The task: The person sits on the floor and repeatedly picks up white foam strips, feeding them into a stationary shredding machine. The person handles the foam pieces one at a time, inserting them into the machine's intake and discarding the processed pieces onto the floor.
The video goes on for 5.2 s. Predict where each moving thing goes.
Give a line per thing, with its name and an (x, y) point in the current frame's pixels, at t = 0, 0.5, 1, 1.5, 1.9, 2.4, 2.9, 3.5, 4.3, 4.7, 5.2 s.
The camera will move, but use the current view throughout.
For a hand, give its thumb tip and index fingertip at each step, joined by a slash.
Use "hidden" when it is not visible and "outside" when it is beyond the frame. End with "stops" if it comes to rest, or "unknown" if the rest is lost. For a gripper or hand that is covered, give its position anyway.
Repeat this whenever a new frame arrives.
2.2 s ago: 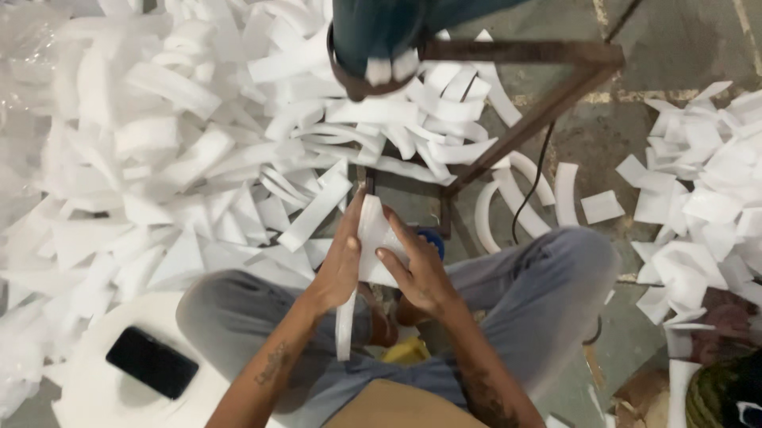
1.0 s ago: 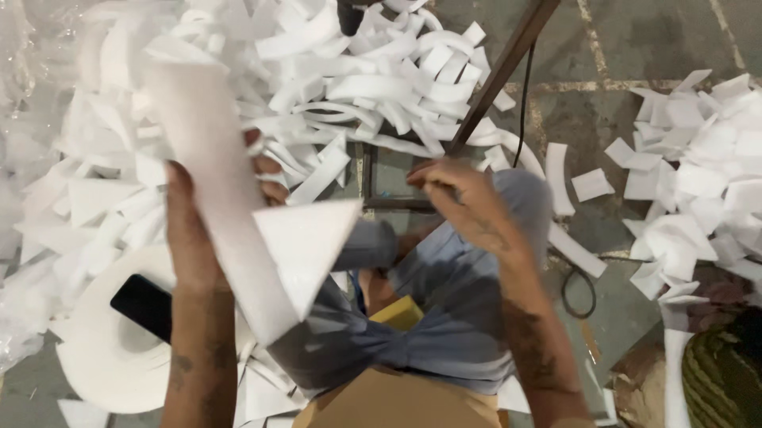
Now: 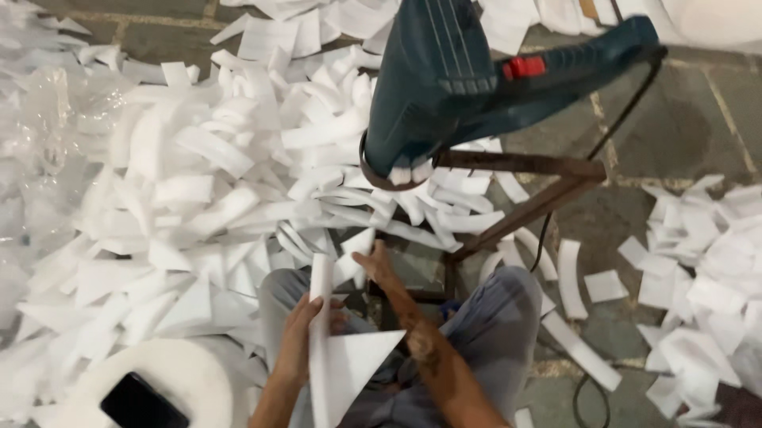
white foam strip with triangular fin: (324, 351) (343, 352) (363, 349) (349, 322) (347, 269) (348, 252) (349, 314) (390, 275) (379, 295) (374, 290) (361, 236)
white foam triangle: (358, 245) (415, 268) (397, 303) (376, 285) (371, 242) (370, 228) (368, 279) (404, 246) hidden hidden hidden
left hand: (320, 300)/(333, 299) (342, 308)/(352, 289) (369, 294)/(380, 274) (351, 270)/(362, 247) (321, 215)/(356, 205) (328, 199)/(353, 179) (350, 272)/(338, 247) (348, 288)/(319, 284) (376, 311)/(364, 263) (370, 298)/(358, 256) (350, 222)/(334, 183)
right hand: (350, 253)/(367, 239) (422, 261)/(423, 253) (411, 312)/(416, 272) (383, 292)/(388, 255) (375, 243)/(383, 216) (379, 226)/(388, 208) (376, 280)/(378, 249) (413, 270)/(451, 246) (397, 268)/(394, 239) (393, 253)/(374, 243) (389, 193)/(379, 193)

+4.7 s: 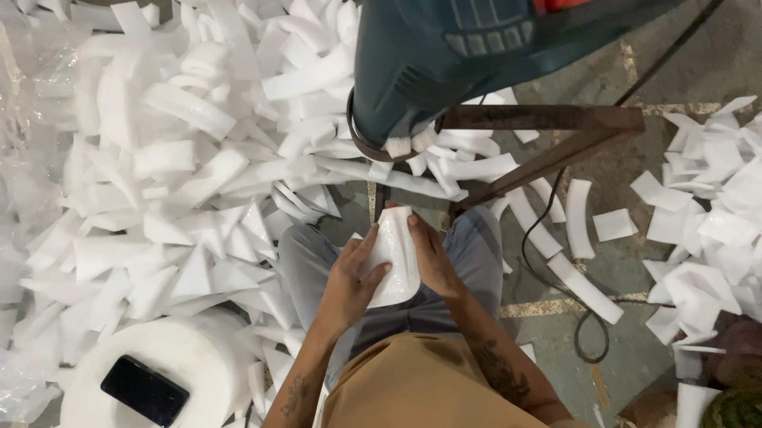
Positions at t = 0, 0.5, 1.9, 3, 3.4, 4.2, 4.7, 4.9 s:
white foam strip with triangular fin: (394, 258) (375, 199) (384, 252) (407, 271) (400, 266) (368, 194) (373, 225) (378, 259)
left hand: (390, 267)/(375, 223) (366, 188)/(346, 143) (375, 264)/(376, 248) (400, 282)/(397, 238) (394, 272)/(392, 231) (355, 175)/(354, 137) (371, 234)/(379, 202) (369, 254)/(368, 223)
right hand: (414, 218)/(391, 207) (402, 148)/(391, 148) (409, 271)/(405, 231) (434, 253)/(425, 209) (422, 232)/(408, 211) (378, 145)/(368, 126) (399, 205)/(387, 179) (402, 229)/(394, 204)

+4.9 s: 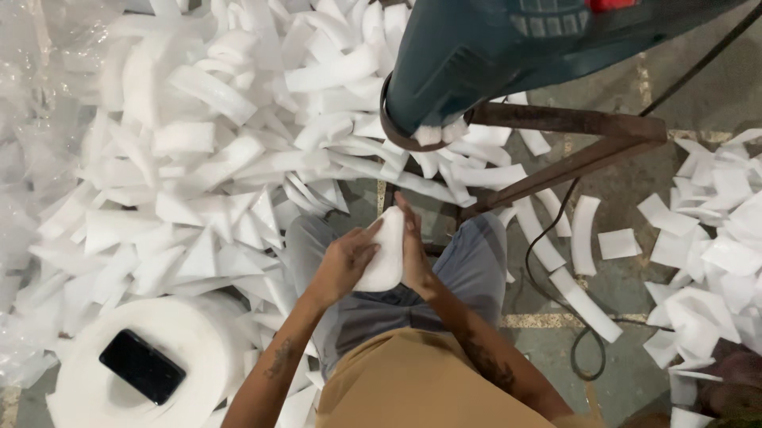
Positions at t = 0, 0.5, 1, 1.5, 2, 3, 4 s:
white foam strip with triangular fin: (385, 252) (395, 189) hidden hidden hidden hidden hidden
curved white foam strip: (393, 267) (393, 267) (393, 267) (393, 267) (393, 267) (371, 282) (381, 299)
white foam triangle: hidden hidden hidden (270, 233) (287, 237) (379, 204) (399, 256)
left hand: (376, 246)/(378, 215) (298, 250)/(292, 240) (281, 250)/(263, 247) (264, 237)/(238, 244) (284, 253)/(302, 254) (374, 233)/(373, 225) (372, 228)/(387, 210)
right hand: (410, 225)/(403, 200) (420, 202)/(407, 203) (294, 288)/(290, 279) (412, 226)/(409, 208) (403, 204)/(410, 200) (401, 266)/(404, 241) (406, 256)/(408, 218)

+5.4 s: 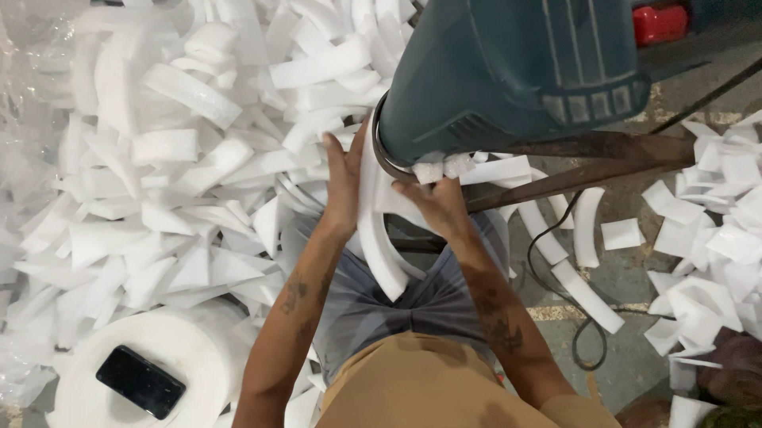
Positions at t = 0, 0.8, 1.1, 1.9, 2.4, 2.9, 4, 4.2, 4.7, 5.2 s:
curved white foam strip: (373, 226) (318, 277) (281, 321) (304, 332) (316, 302) (391, 283) (387, 249) (384, 219) (385, 237) (400, 274)
white foam triangle: (399, 200) (345, 261) (306, 299) (325, 313) (337, 292) (417, 312) (413, 268) (406, 237) (410, 269) (413, 300)
white foam triangle: hidden hidden hidden (296, 196) (367, 222) (419, 252) (407, 214) (398, 192) (400, 208) (407, 251)
left hand: (332, 137)/(376, 115) (287, 223)/(325, 224) (250, 276)/(273, 267) (264, 291)/(288, 281) (296, 247)/(301, 230) (383, 223)/(387, 196) (346, 179)/(385, 159) (329, 139)/(380, 127) (358, 177)/(368, 141) (385, 234)/(379, 211)
right hand: (391, 185)/(403, 155) (366, 278)/(344, 276) (356, 250)/(343, 239) (291, 243)/(287, 227) (384, 231)/(379, 213) (444, 273)/(434, 225) (405, 216)/(413, 174) (399, 180)/(401, 158) (396, 212)/(409, 189) (406, 248)/(404, 206)

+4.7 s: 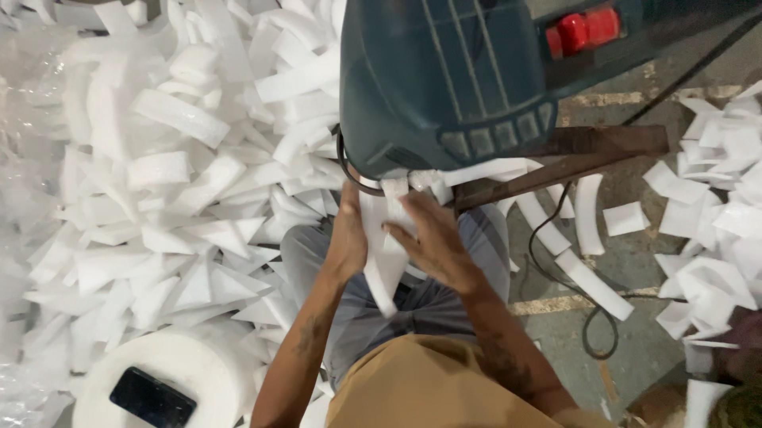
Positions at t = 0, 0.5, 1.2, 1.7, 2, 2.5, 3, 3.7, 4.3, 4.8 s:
curved white foam strip: (381, 252) (400, 290) (420, 248) (420, 283) (419, 288) (415, 286) (404, 268) (375, 215) (407, 272) (403, 273)
white foam triangle: (409, 283) (415, 314) hidden hidden hidden hidden hidden hidden hidden hidden
white foam triangle: (393, 224) (405, 265) (435, 224) hidden hidden hidden hidden hidden hidden hidden
left hand: (344, 199)/(355, 160) (381, 250)/(375, 225) (378, 266)/(339, 252) (410, 291)/(397, 255) (413, 297)/(399, 259) (408, 296)/(397, 257) (393, 271)/(383, 237) (359, 202)/(346, 165) (396, 277)/(392, 246) (382, 290)/(390, 280)
right hand: (390, 227)/(402, 203) (402, 262)/(397, 220) (457, 229)/(480, 192) (437, 252)/(428, 216) (439, 257)/(425, 220) (435, 253)/(421, 220) (421, 220)/(394, 214) (405, 149)/(386, 145) (443, 236)/(416, 209) (433, 244)/(417, 220)

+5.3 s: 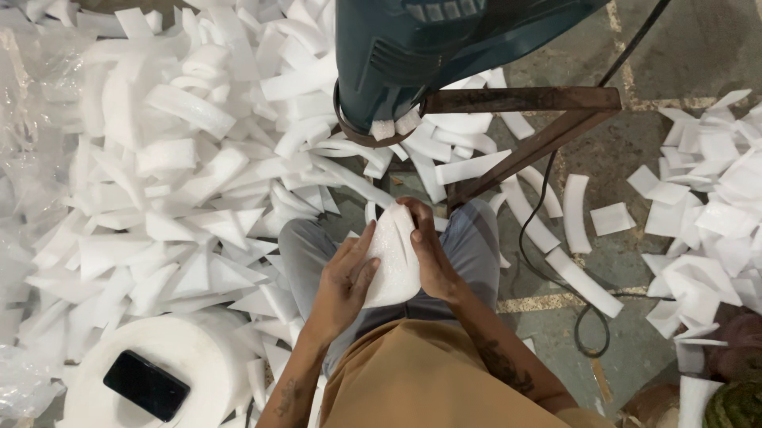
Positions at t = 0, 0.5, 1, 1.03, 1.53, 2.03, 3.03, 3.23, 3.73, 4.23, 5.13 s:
curved white foam strip: (392, 258) (390, 254) (383, 242) (383, 241) (363, 193) (367, 210) (273, 198) hidden hidden hidden hidden
thin curved white foam strip: hidden hidden hidden hidden hidden hidden (383, 241) (383, 241) (369, 225) (389, 218) (348, 242)
white foam triangle: hidden hidden hidden hidden hidden hidden hidden hidden (226, 230) (245, 216) (393, 274)
left hand: (378, 263)/(371, 223) (378, 260)/(377, 220) (369, 234)/(366, 204) (368, 232)/(365, 201) (345, 167)/(346, 135) (356, 207)/(358, 175) (341, 251)/(343, 246) (363, 258)/(365, 252) (266, 236)/(236, 243) (270, 214)/(236, 226) (349, 219)/(344, 201)
right hand: (416, 233)/(403, 202) (417, 229)/(403, 201) (400, 196)/(382, 193) (400, 194)/(382, 190) (393, 145)/(376, 144) (388, 174)/(372, 165) (355, 248)/(350, 230) (270, 308)/(261, 292) (374, 259)/(372, 251) (391, 251)/(390, 248) (391, 273)/(389, 247)

